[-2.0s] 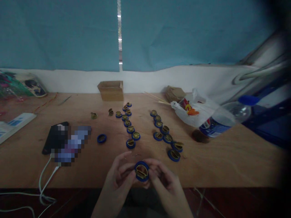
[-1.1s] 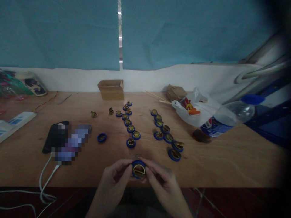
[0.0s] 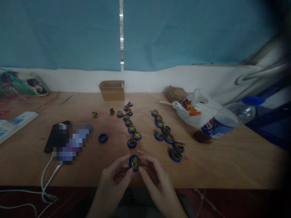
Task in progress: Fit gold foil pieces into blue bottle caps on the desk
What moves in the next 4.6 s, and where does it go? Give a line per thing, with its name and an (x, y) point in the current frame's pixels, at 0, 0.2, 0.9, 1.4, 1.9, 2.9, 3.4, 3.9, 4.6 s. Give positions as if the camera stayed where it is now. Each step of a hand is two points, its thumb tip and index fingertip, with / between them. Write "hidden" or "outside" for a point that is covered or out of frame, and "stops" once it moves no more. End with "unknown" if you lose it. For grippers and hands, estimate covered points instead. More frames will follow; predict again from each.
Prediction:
blue cap with gold insert: (135, 163) (135, 164) (134, 167) (113, 161) (119, 163) (114, 161) (121, 161) stops
left hand: (132, 169)/(134, 157) (132, 170)/(135, 158) (134, 173)/(133, 160) (116, 166)/(112, 153) (119, 168)/(113, 151) (115, 166)/(112, 154) (123, 166)/(119, 154) stops
right hand: (142, 169)/(138, 159) (142, 166)/(139, 166) (143, 163)/(142, 171) (137, 159)/(138, 158) (138, 157)/(139, 156) (140, 158)/(142, 161) (146, 154)/(147, 158) (144, 163)/(144, 163) (143, 164)/(144, 161)

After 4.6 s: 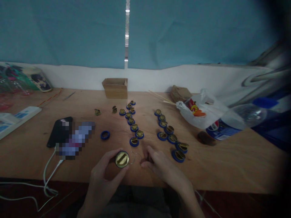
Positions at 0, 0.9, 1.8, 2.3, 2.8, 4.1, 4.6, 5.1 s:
blue cap with gold insert: (122, 160) (123, 160) (132, 167) (134, 170) (133, 170) (135, 177) (133, 172) (135, 167)
left hand: (124, 165)/(121, 152) (125, 166)/(122, 151) (136, 175)/(135, 156) (140, 181)/(136, 159) (137, 176)/(139, 158) (140, 183)/(134, 180) (140, 182)/(132, 169) (136, 174)/(136, 164)
right hand: (146, 163)/(147, 160) (147, 164)/(149, 164) (144, 165)/(143, 168) (141, 173)/(144, 172) (136, 179)/(142, 177) (147, 185)/(136, 188) (142, 180)/(139, 172) (143, 163)/(147, 166)

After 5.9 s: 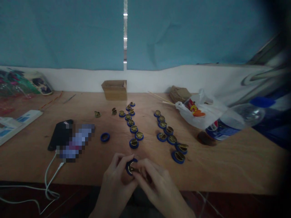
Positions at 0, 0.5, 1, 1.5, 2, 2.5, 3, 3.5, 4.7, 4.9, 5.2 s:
blue cap with gold insert: (132, 167) (132, 161) (143, 116) (135, 107) stops
gold metal insert: (115, 111) (115, 111) (115, 111) (115, 111) (115, 109) (107, 111) (116, 166) (118, 167) (117, 166) (117, 167) (121, 164)
left hand: (133, 173)/(136, 158) (133, 167)/(132, 151) (115, 163)/(118, 158) (103, 154)/(106, 149) (119, 110)/(117, 107) (113, 112)/(109, 112) (121, 163)/(123, 163) (122, 164)/(125, 165) (122, 164)/(123, 163) (121, 164)/(122, 163) (119, 163)/(123, 158)
right hand: (135, 173)/(135, 173) (142, 166)/(138, 171) (143, 113)/(145, 115) (135, 105)/(136, 103) (144, 151)/(145, 158) (144, 160)/(141, 159) (145, 162)/(140, 158) (146, 161)/(141, 161) (144, 162)/(137, 162) (142, 161)/(137, 164) (145, 158)/(144, 163)

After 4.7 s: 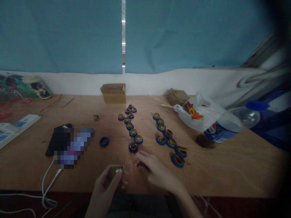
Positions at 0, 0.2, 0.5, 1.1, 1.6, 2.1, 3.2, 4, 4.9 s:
gold metal insert: (116, 172) (116, 172) (120, 170) (132, 172) (135, 176) (139, 180) (133, 185) (135, 188) (138, 183)
left hand: (121, 170)/(122, 168) (120, 170)/(122, 168) (118, 169)/(122, 163) (136, 181)/(132, 164) (141, 188)/(138, 171) (143, 192)/(139, 173) (133, 192)/(136, 180) (136, 197)/(133, 189) (142, 197)/(137, 174)
right hand: (144, 167)/(136, 167) (141, 166)/(136, 169) (144, 163)/(143, 168) (150, 178)/(149, 180) (145, 177)/(144, 179) (148, 184)/(150, 177) (144, 190)/(160, 211) (141, 197)/outside (140, 172)/(145, 170)

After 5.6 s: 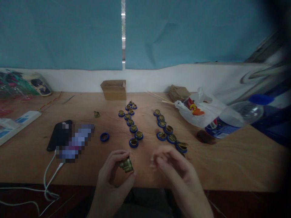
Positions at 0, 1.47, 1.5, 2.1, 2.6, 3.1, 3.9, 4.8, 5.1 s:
gold metal insert: (127, 165) (130, 164) (130, 164) (128, 163) (125, 158) (100, 153) (91, 158) (123, 161) (129, 164)
blue plastic cap ring: (105, 137) (105, 137) (105, 137) (105, 137) (105, 137) (105, 137) (105, 133) (147, 157) (147, 160)
left hand: (131, 172)/(130, 157) (134, 172)/(133, 158) (133, 171)/(133, 157) (132, 168)/(130, 155) (130, 163)/(125, 150) (105, 155)/(100, 151) (97, 159)/(92, 155) (128, 163)/(124, 157) (131, 168)/(129, 157)

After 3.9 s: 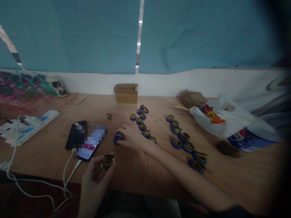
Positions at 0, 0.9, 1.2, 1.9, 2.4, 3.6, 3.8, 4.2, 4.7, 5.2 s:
gold metal insert: (108, 161) (139, 167) (146, 171) (155, 171) (158, 175) (160, 181) (160, 183) (161, 189) (159, 173) (159, 175)
blue plastic cap ring: (119, 137) (165, 166) (169, 170) (159, 172) (159, 174) (161, 178) (160, 179) (161, 186) (161, 173) (160, 176)
left hand: (113, 163)/(108, 158) (144, 171)/(140, 163) (149, 176)/(146, 164) (154, 181)/(152, 159) (153, 178)/(155, 163) (154, 173)/(156, 170) (154, 174)/(158, 171) (156, 177)/(157, 184) (157, 171)/(158, 169) (157, 176)/(158, 167)
right hand: (118, 142)/(117, 135) (164, 172)/(164, 159) (167, 177)/(165, 159) (162, 181)/(157, 164) (161, 185)/(158, 165) (167, 176)/(161, 174) (166, 177)/(160, 178) (165, 178)/(161, 183) (167, 175)/(160, 165) (169, 178)/(162, 165)

